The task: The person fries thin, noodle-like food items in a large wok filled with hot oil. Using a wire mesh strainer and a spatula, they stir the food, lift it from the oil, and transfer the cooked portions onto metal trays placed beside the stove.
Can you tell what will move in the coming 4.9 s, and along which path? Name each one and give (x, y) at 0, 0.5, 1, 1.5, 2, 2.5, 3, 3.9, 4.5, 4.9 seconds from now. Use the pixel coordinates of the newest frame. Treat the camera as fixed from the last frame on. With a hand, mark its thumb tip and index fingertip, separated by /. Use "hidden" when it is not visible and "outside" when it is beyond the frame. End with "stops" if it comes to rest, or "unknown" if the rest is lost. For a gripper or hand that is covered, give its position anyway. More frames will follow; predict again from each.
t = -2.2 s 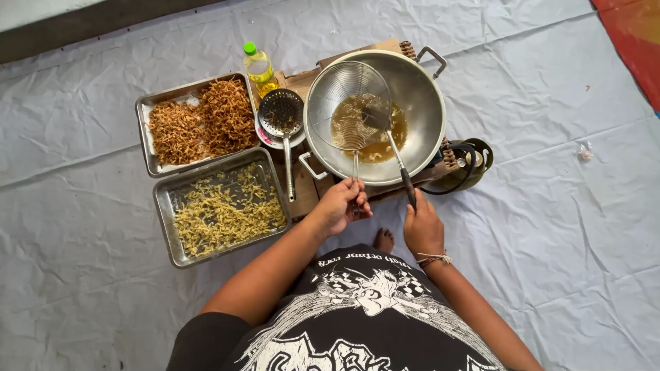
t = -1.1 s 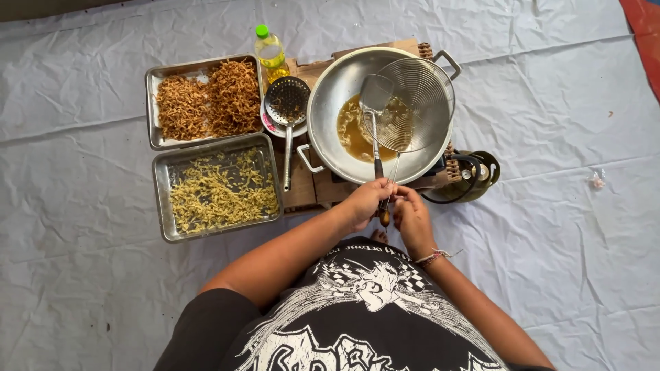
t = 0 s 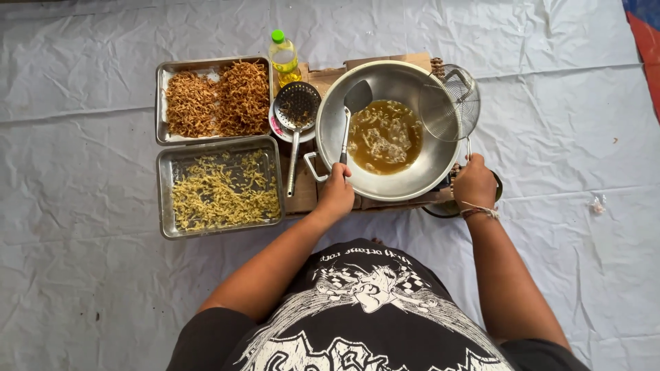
wire mesh strainer: (450, 103) (424, 102) (388, 128) (390, 137) (422, 107) (403, 134) (384, 138) (423, 106) (389, 137) (391, 131)
metal spatula with dark handle: (346, 130) (344, 130) (336, 127) (332, 126) (334, 133) (332, 135) (325, 133) (327, 130) (330, 131) (323, 128)
left hand: (345, 184)/(348, 176) (339, 186)/(343, 179) (329, 185)/(334, 176) (324, 186)/(327, 178) (325, 188)/(328, 179) (323, 191)/(327, 181) (316, 181)/(316, 171) (318, 180)/(319, 170) (317, 180)/(319, 172) (312, 182)/(314, 172)
right hand: (471, 163)/(470, 161) (443, 158)/(441, 156) (419, 163)/(416, 165) (430, 176)/(431, 171) (462, 157)/(460, 144) (431, 173)/(432, 174) (416, 181)/(413, 182) (456, 154)/(456, 152) (417, 179)/(412, 180) (417, 179)/(409, 178)

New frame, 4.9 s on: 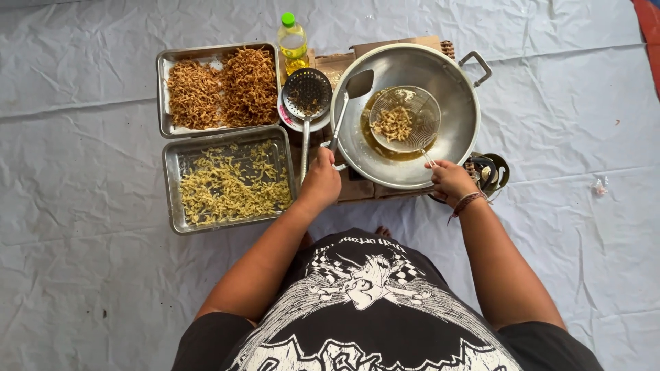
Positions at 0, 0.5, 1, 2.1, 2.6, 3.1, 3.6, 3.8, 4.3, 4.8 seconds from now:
wire mesh strainer: (405, 118) (444, 102) (413, 101) (424, 112) (432, 112) (397, 122) (408, 108) (423, 97) (428, 100) (450, 105)
right hand: (433, 166)/(425, 165) (471, 149)/(469, 149) (439, 146)/(437, 145) (462, 150)/(461, 154) (469, 148)/(473, 155) (425, 158)/(425, 163) (433, 153)/(427, 157) (444, 152)/(436, 155) (449, 152)/(442, 155) (479, 153)/(482, 159)

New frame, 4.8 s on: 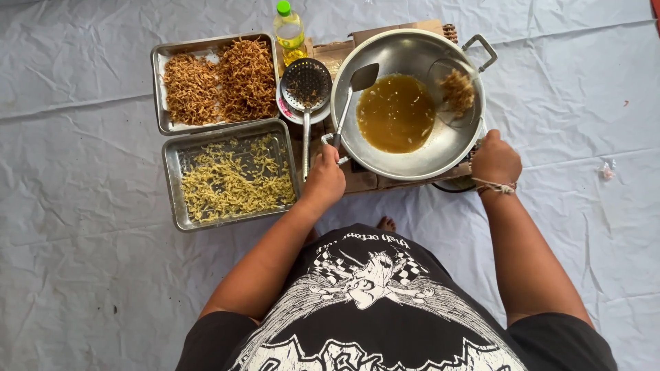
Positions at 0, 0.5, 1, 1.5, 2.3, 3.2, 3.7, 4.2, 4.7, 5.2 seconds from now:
wire mesh strainer: (455, 93) (419, 115) (396, 107) (452, 82) (408, 102) (414, 96) (442, 79) (440, 72) (430, 77) (421, 81)
metal spatula with dark handle: (345, 109) (345, 108) (341, 108) (345, 113) (344, 111) (346, 114) (353, 117) (371, 128) (383, 129) (388, 135)
left hand: (333, 168)/(336, 159) (333, 168)/(336, 160) (331, 169)/(334, 161) (335, 170)/(337, 162) (334, 168)/(337, 161) (337, 172)/(339, 164) (342, 174)/(344, 166) (352, 173)/(350, 154) (359, 176)/(358, 155) (361, 181)/(360, 161)
right hand: (486, 142)/(488, 147) (449, 151)/(449, 157) (431, 147)/(425, 153) (479, 129)/(480, 134) (435, 140)/(434, 144) (446, 147)/(440, 151) (463, 144)/(454, 146) (455, 147)/(446, 148) (446, 150)/(436, 150) (439, 149)/(430, 151)

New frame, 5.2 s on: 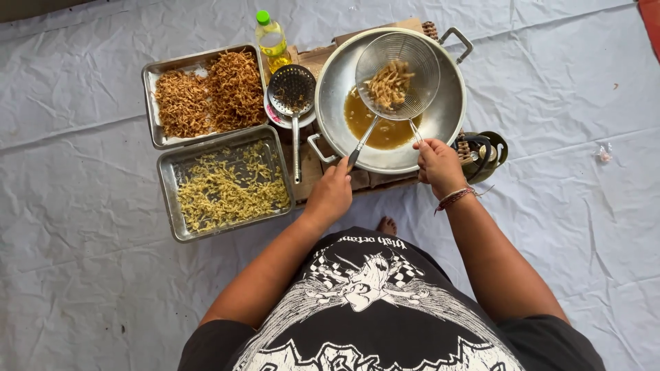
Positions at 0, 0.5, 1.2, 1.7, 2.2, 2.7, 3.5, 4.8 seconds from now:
wire mesh strainer: (397, 76) (398, 73) (438, 82) (419, 92) (378, 107) (375, 109) (428, 80) (434, 79)
metal spatula with dark handle: (368, 131) (366, 127) (337, 120) (335, 117) (338, 114) (331, 107) (327, 117) (324, 122)
left hand: (346, 177)/(344, 158) (344, 175)/(342, 157) (325, 167)/(319, 150) (323, 164)/(317, 147) (326, 163)/(321, 144) (318, 160)/(313, 141) (312, 164)/(310, 145) (301, 165)/(302, 148)
right hand: (421, 141)/(413, 144) (423, 138)/(415, 140) (464, 128)/(463, 131) (452, 132)/(455, 138) (412, 144)/(412, 146) (408, 149)/(403, 154) (444, 150)/(436, 150) (438, 154)/(431, 153)

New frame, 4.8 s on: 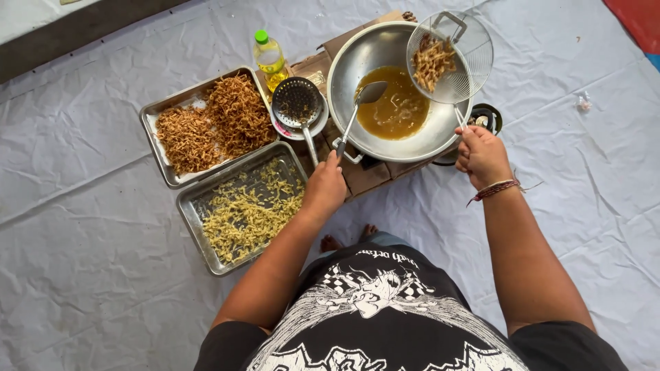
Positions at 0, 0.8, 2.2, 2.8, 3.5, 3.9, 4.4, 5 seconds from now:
wire mesh strainer: (450, 58) (424, 89) (297, 105) stops
metal spatula with dark handle: (351, 122) (352, 125) (202, 220) (202, 223) (198, 223) (201, 223) (209, 228) (217, 221)
left hand: (337, 168)/(331, 153) (344, 173)/(341, 160) (200, 270)/(200, 256) (198, 270)/(201, 256) (192, 269)/(194, 257) (196, 269)/(198, 256) (202, 274)/(205, 261) (212, 268)/(214, 253)
right hand: (465, 129)/(457, 130) (449, 143)/(442, 143) (304, 150)/(306, 151) (310, 209)/(311, 194) (269, 240)/(252, 223) (288, 208)/(283, 202) (297, 221)/(294, 211) (275, 202)/(276, 204)

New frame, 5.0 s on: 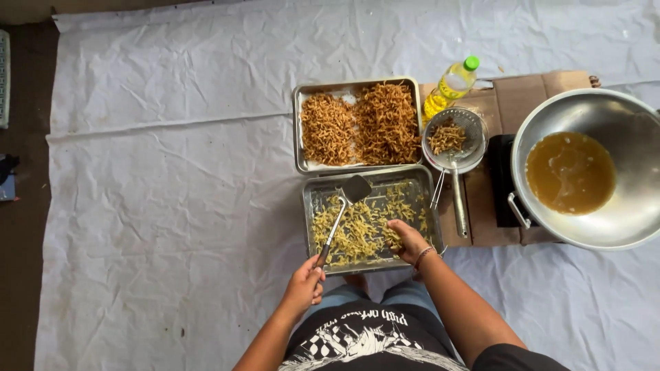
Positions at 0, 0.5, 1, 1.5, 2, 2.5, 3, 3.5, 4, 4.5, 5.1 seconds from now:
metal spatula with dark handle: (335, 224) (328, 230) (328, 230) (335, 232) (335, 233) (345, 229) (351, 235) (358, 239) (362, 237) (369, 241) (375, 239)
handful of pale yellow noodle-like strips: (394, 239) (391, 236) (392, 234) (389, 235) (392, 231) (493, 190) (531, 186) (533, 167) (608, 184) (618, 151) (552, 206)
left hand: (320, 270)/(320, 253) (313, 274)/(314, 257) (313, 277)/(314, 259) (324, 279)/(323, 262) (330, 284)/(324, 267) (341, 280)/(338, 261) (350, 287)/(344, 268) (359, 290)/(352, 273) (365, 288)/(357, 271) (374, 292)/(363, 274) (379, 289)/(370, 272)
right hand: (388, 223)/(388, 226) (390, 224)/(386, 222) (388, 223)/(389, 224) (384, 227)/(382, 227) (389, 217)/(387, 221) (490, 173)/(485, 177) (540, 186)/(522, 178) (537, 170)/(534, 180) (620, 182)/(609, 184) (633, 144)/(620, 148) (552, 207)/(544, 211)

